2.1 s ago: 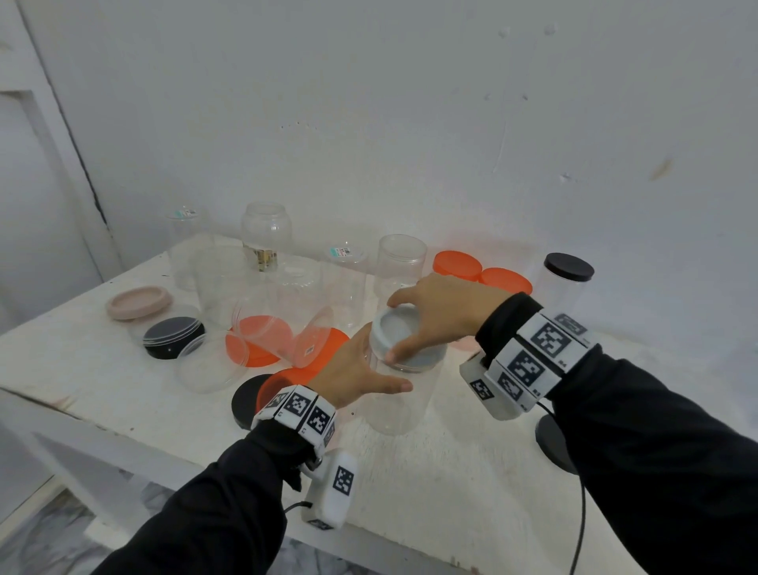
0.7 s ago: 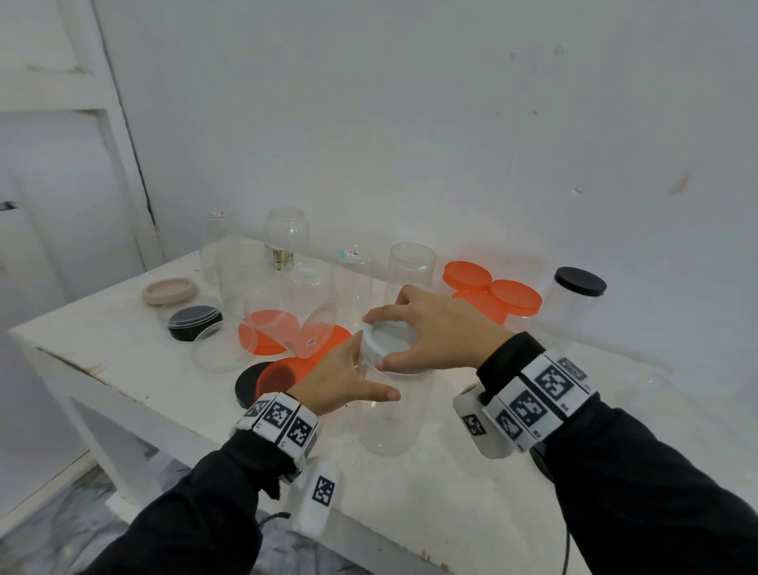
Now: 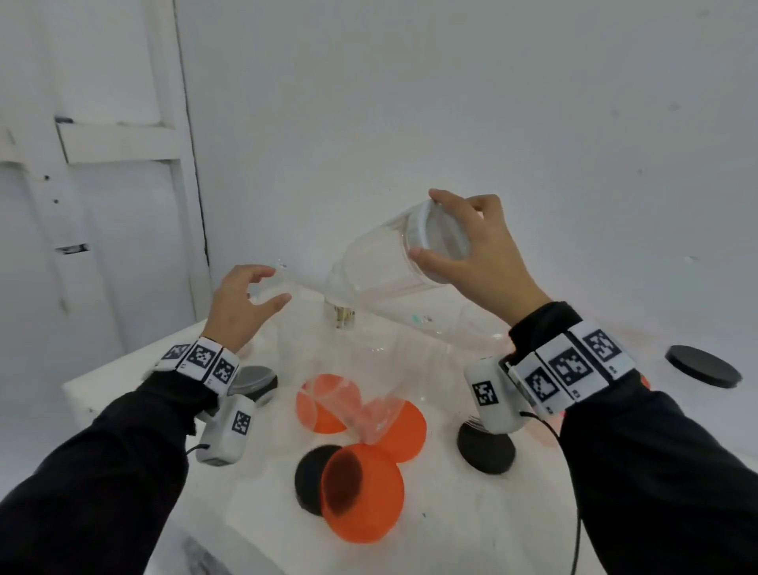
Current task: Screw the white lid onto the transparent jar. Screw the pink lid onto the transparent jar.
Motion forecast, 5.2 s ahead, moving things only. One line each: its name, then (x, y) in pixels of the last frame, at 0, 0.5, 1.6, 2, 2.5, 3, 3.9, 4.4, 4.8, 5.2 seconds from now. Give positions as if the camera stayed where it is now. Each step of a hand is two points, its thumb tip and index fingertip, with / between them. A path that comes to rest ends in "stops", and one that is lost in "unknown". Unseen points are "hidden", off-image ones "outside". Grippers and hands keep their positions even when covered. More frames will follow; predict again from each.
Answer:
white lid: (438, 239) (337, 207) (316, 247) (315, 245) (321, 246) stops
tall transparent jar: (388, 260) (319, 221) (318, 276) stops
pink lid: (224, 344) (224, 344) (224, 344) (224, 344) (224, 344) (223, 342) (247, 287) (391, 316) (495, 381) (515, 403)
transparent jar with printed label: (342, 306) (342, 306) (342, 306) (342, 306) (342, 306) (344, 295) (370, 258) (523, 296) (604, 420) (592, 471)
left hand: (286, 294)/(275, 272) (288, 283)/(277, 249) (259, 274)/(251, 246) (260, 274)/(252, 247) (242, 284)/(231, 247) (206, 347)/(243, 317) (233, 305)/(264, 265) (391, 351)/(411, 283) (509, 426)/(511, 340) (532, 452)/(528, 365)
right hand: (412, 246)/(431, 191) (312, 211)/(333, 179) (294, 247)/(310, 229) (298, 247)/(312, 237) (320, 264)/(321, 243) (334, 291)/(333, 262) (379, 277)/(398, 231) (522, 350)/(576, 296) (607, 506)/(657, 449) (580, 573)/(624, 513)

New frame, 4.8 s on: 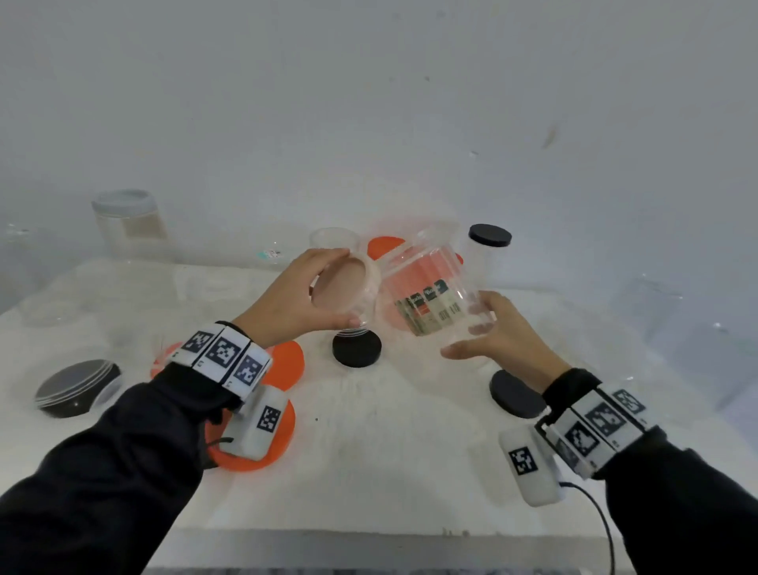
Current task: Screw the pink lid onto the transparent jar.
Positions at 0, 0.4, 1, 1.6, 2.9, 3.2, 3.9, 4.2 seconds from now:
pink lid: (345, 286) (366, 299) (420, 307) (426, 316) (415, 329) stops
transparent jar with printed label: (434, 292) (439, 335) (423, 369) (422, 378) (409, 384) (408, 384) (412, 389) (415, 391)
left hand: (360, 317)/(351, 247) (382, 330)/(369, 265) (438, 333)/(421, 274) (441, 354)/(410, 272) (424, 378)/(415, 318) (419, 378)/(419, 325) (425, 382)/(420, 323) (427, 384)/(422, 326)
right hand: (442, 349)/(466, 298) (436, 402)/(457, 352) (419, 400)/(431, 357) (435, 395)/(450, 322) (434, 358)/(376, 318) (442, 358)/(379, 324) (413, 364)/(381, 310) (410, 366)/(385, 311)

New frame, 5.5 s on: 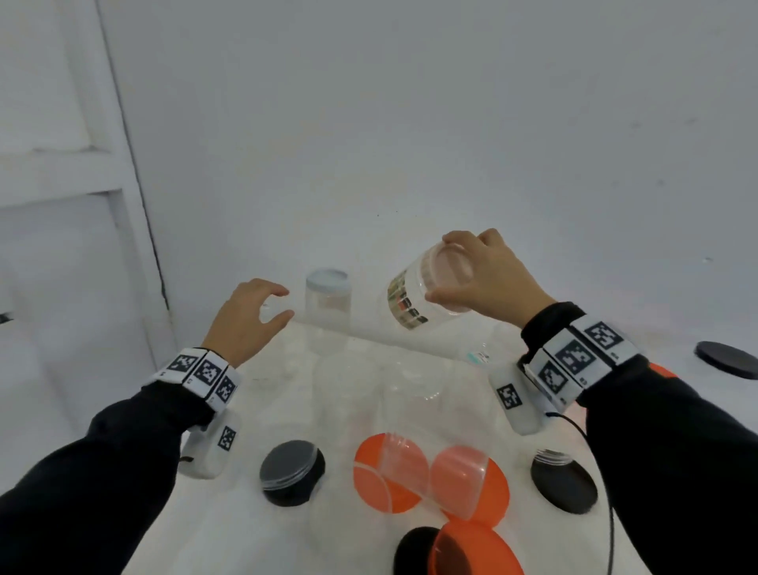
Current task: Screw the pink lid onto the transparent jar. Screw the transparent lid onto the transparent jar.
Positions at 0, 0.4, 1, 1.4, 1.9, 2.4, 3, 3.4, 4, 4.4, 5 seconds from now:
pink lid: (451, 275) (397, 285) (375, 292) stops
transparent jar with printed label: (424, 290) (382, 309) (370, 322) stops
transparent lid: (280, 454) (280, 454) (280, 454) (280, 454) (280, 454) (280, 454) (280, 454) (280, 454) (287, 429) (359, 366) (561, 409)
wide transparent jar: (348, 397) (348, 397) (348, 397) (348, 397) (348, 397) (348, 397) (348, 397) (337, 380) (361, 343) (456, 323) (670, 431)
left hand: (289, 311)/(286, 295) (287, 317)/(282, 292) (273, 320)/(280, 309) (275, 321)/(280, 307) (273, 319)/(280, 308) (275, 318)/(280, 298) (278, 320)/(280, 292) (282, 414)/(298, 392) (271, 462)/(316, 397) (367, 408)/(390, 330) (582, 462)/(572, 364)
right hand: (426, 292)/(442, 237) (374, 299)/(385, 257) (358, 304)/(369, 274) (357, 294)/(376, 289) (360, 282)/(370, 265) (322, 328)/(330, 312) (327, 417)/(312, 351) (332, 395)/(321, 328) (358, 370)/(358, 299) (462, 368)/(499, 306) (691, 499)/(729, 430)

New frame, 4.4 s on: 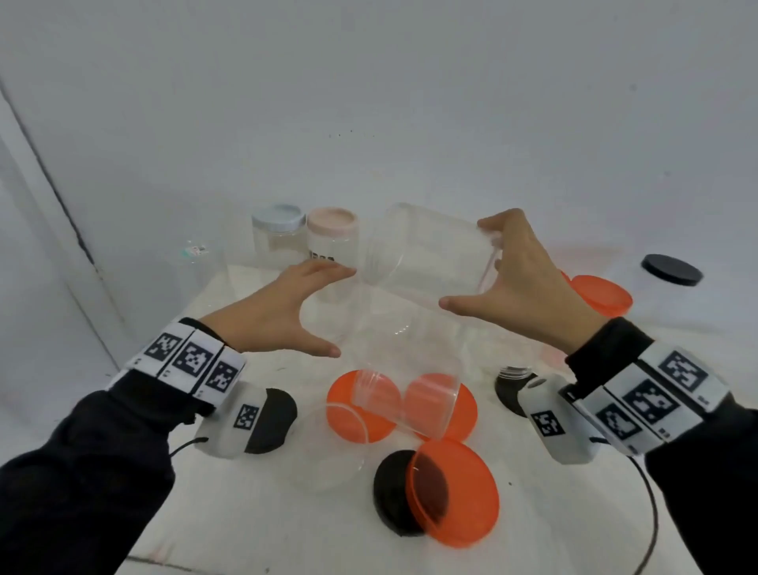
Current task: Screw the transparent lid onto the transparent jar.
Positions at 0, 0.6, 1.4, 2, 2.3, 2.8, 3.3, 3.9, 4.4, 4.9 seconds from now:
transparent lid: (328, 308) (535, 331) (644, 382) (663, 426) (661, 425) (652, 429) (640, 421) stops
wide transparent jar: (430, 254) (628, 340) (618, 427) (615, 458) (610, 457) (616, 465) stops
left hand: (342, 352)/(359, 266) (560, 380)/(548, 286) (682, 441)/(652, 344) (696, 472)/(677, 385) (690, 480)/(672, 378) (687, 486)/(616, 386) (680, 485)/(616, 386) stops
right hand: (441, 301)/(477, 231) (649, 399)/(684, 335) (650, 471)/(668, 418) (649, 494)/(659, 429) (657, 502)/(655, 424) (682, 474)/(618, 379) (642, 458)/(613, 390) (650, 463)/(604, 378) (663, 470)/(598, 386) (646, 457)/(606, 381)

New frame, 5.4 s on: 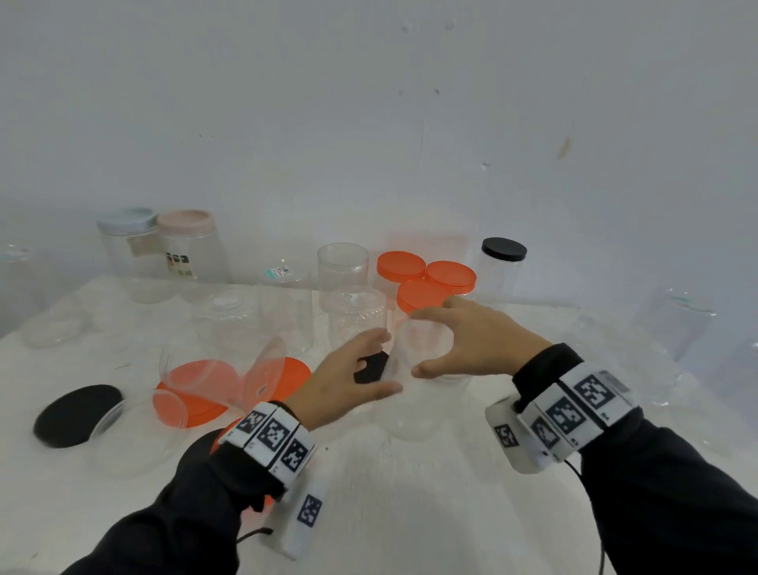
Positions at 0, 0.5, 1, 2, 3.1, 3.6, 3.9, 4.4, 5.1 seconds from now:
transparent lid: (426, 344) (390, 221) (308, 207) (288, 255) stops
wide transparent jar: (419, 389) (354, 234) (287, 230) (287, 280) (291, 286) stops
transparent lid: (137, 430) hidden hidden hidden (136, 420) (144, 420) (144, 378) (271, 350) (406, 374)
plain transparent jar: (223, 368) (223, 368) (223, 368) (223, 368) (223, 361) (225, 355) (265, 349) (372, 390) (404, 415)
left hand: (403, 383)/(392, 327) (244, 304)/(235, 293) (226, 310)/(232, 328) (228, 307)/(235, 325) (153, 454)/(159, 369) (166, 450)/(162, 371) (174, 407)/(168, 333) (294, 378)/(290, 312) (416, 402)/(422, 347)
right hand: (408, 368)/(403, 309) (365, 242)/(385, 183) (294, 228)/(295, 183) (280, 265)/(274, 249) (184, 378)/(188, 317) (203, 381)/(206, 297) (250, 369)/(269, 285) (369, 422)/(397, 339) (399, 442)/(417, 371)

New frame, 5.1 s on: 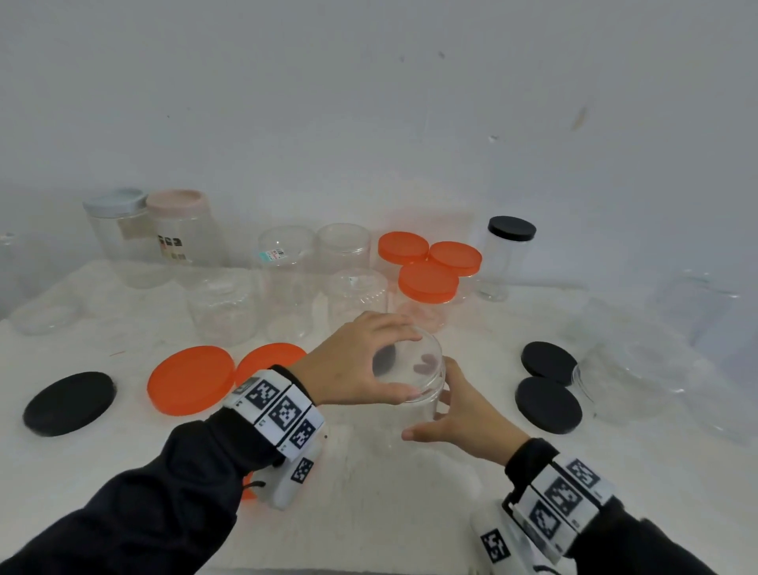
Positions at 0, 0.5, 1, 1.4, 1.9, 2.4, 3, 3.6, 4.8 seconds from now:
transparent lid: (407, 363) (414, 364) (405, 367) (394, 370) (392, 366) (391, 365) (389, 368) (370, 353) (199, 219)
plain transparent jar: (406, 403) (407, 406) (402, 411) (393, 413) (394, 411) (395, 410) (393, 412) (371, 397) (210, 234)
left hand: (418, 392)/(424, 333) (424, 408)/(432, 346) (409, 417)/(395, 303) (412, 421)/(392, 335) (407, 418)/(387, 336) (409, 418)/(388, 337) (410, 419)/(386, 336) (386, 403)/(374, 318) (38, 235)/(24, 215)
right hand: (400, 432)/(420, 358) (398, 432)/(419, 355) (414, 429)/(434, 330) (401, 403)/(367, 330) (367, 395)/(377, 331) (368, 397)/(367, 326) (384, 405)/(352, 338) (356, 385)/(337, 313) (176, 238)/(199, 186)

